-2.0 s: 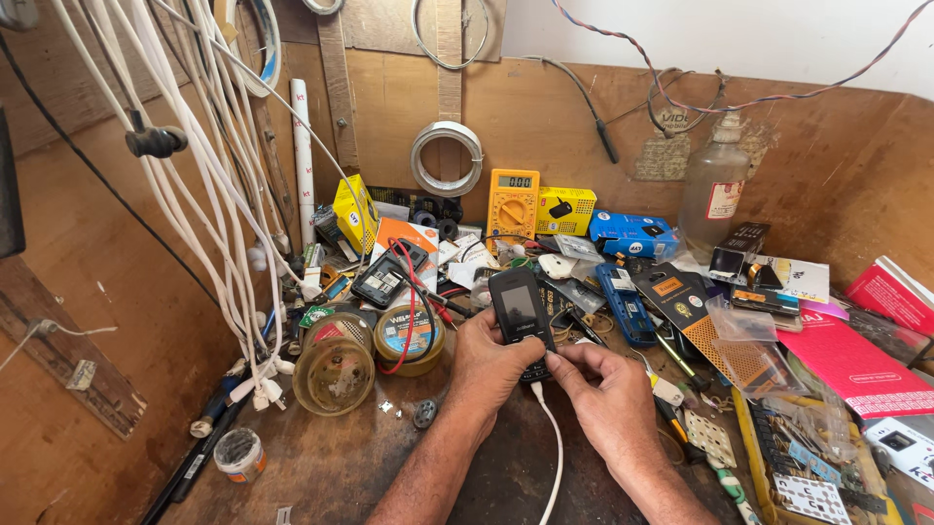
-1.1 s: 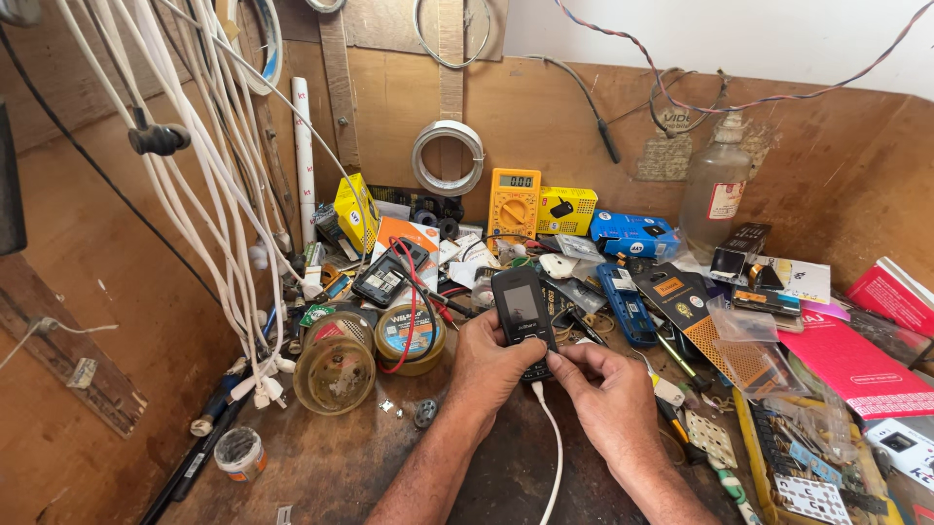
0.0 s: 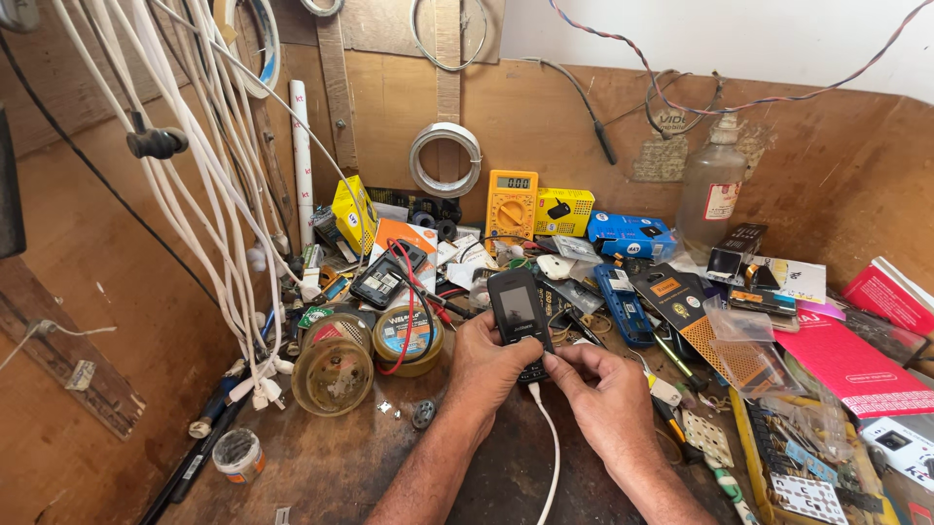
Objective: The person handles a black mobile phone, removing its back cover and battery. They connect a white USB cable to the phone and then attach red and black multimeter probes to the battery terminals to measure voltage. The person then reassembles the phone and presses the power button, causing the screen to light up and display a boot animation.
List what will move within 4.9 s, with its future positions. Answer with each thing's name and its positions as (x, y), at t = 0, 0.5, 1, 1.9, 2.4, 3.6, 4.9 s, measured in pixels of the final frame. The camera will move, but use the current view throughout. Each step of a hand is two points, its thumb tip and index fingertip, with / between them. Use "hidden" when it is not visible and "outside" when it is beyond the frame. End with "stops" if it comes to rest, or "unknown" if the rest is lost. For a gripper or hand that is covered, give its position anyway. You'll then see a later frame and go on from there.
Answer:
white USB cable: (556, 449) (557, 449) (558, 449) (553, 435) (548, 429) (549, 443) (549, 446)
left hand: (535, 344)/(536, 327) (534, 344)/(535, 328) (536, 343)/(536, 327) (531, 337)/(531, 304) (526, 331)/(518, 289) (505, 313)/(518, 291) (508, 316)/(519, 292)
right hand: (549, 361)/(548, 360) (549, 362)/(548, 361) (550, 361)/(549, 361) (562, 347)/(554, 355) (562, 347)/(553, 354) (561, 353)/(554, 356) (562, 356)/(557, 357)

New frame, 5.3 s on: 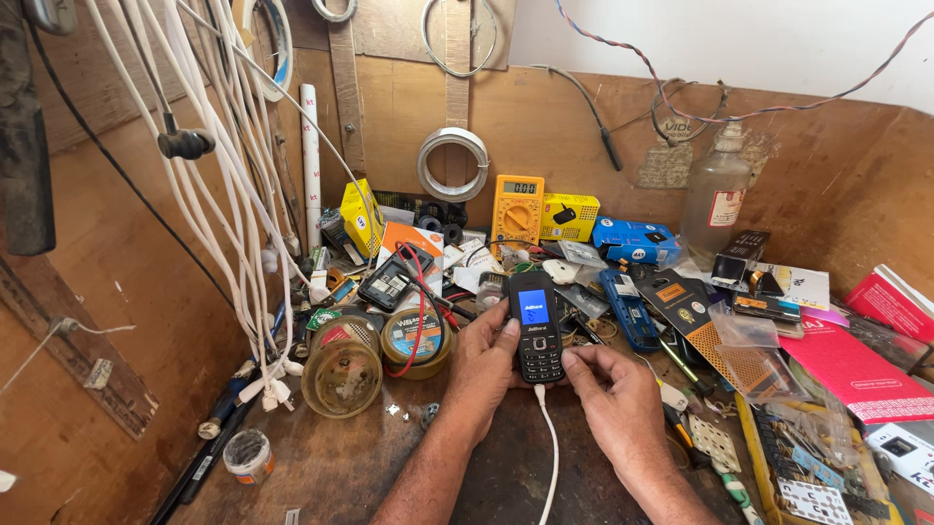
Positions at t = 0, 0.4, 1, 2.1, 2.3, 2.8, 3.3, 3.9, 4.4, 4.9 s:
left hand: (513, 322)/(526, 298) (514, 322)/(527, 298) (516, 322)/(527, 300) (549, 358)/(530, 296) stops

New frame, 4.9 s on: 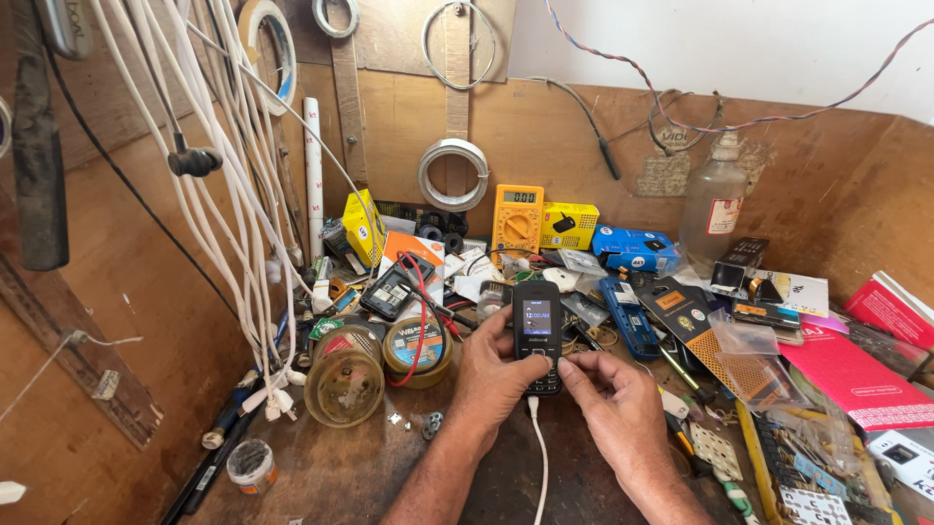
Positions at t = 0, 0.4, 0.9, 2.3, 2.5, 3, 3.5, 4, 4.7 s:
black keypad mobile phone: (537, 337) (537, 337) (538, 335) (554, 302) (556, 301) (546, 301) (548, 307) (536, 303) (538, 303)
white USB cable: (544, 458) (544, 457) (544, 456) (572, 438) (573, 437) (571, 437) (576, 443) (571, 440) (569, 440)
left hand: (547, 364)/(533, 307) (548, 363)/(532, 306) (551, 364)/(534, 304) (570, 318)/(525, 252) (572, 317)/(530, 250) (563, 322)/(510, 247) (564, 330)/(514, 254) (553, 322)/(499, 253) (556, 324)/(504, 248)

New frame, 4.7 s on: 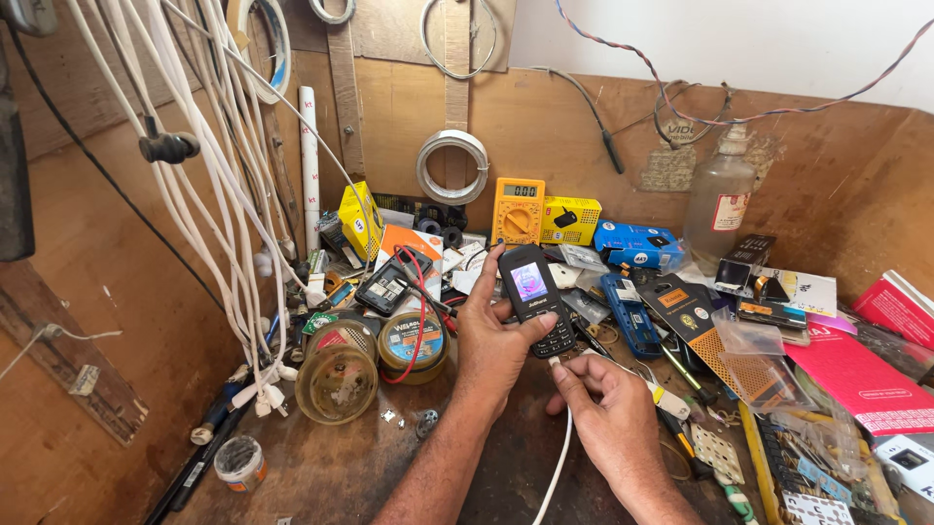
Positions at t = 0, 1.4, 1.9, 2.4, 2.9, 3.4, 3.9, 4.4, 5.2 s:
black keypad mobile phone: (536, 300) (539, 299) (526, 284) (521, 294) (520, 295) (532, 309) stops
left hand: (554, 323)/(502, 245) (557, 320)/(505, 248) (541, 308)/(491, 229) (537, 314)/(483, 231) (529, 306)/(474, 269) (537, 314)/(488, 283) (550, 325)/(496, 261) (546, 332)/(495, 259) (542, 338)/(499, 253)
right hand: (557, 371)/(555, 384) (563, 370)/(561, 379) (567, 370)/(562, 372) (557, 373)/(560, 374) (568, 361)/(562, 356) (568, 358)/(561, 359) (571, 364)/(564, 369) (561, 368)/(554, 372) (574, 362)/(569, 364)

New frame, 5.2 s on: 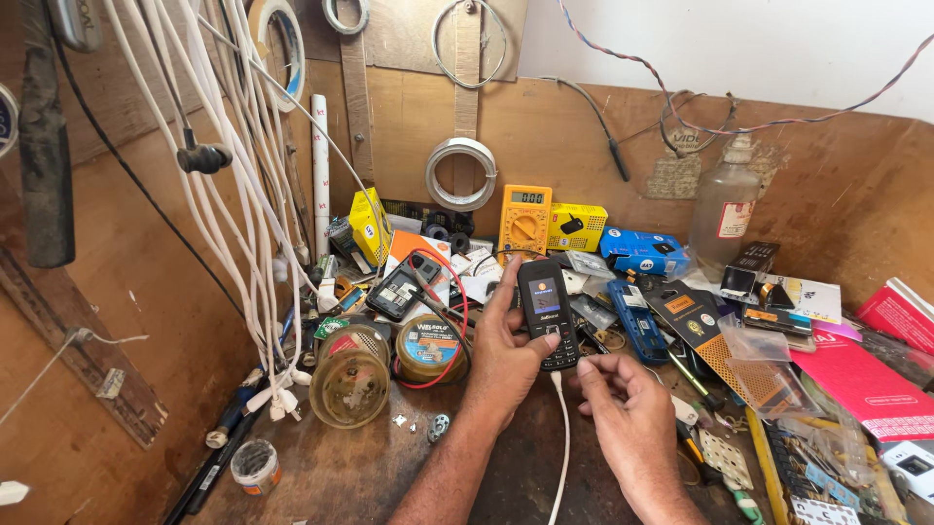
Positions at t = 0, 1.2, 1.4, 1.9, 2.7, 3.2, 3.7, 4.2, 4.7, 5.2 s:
right hand: (585, 366)/(580, 368) (584, 370)/(580, 368) (584, 370)/(580, 369) (584, 370)/(581, 370) (584, 371)/(579, 370) (583, 369)/(580, 369) (581, 368)/(576, 370) (564, 375)/(562, 391) stops

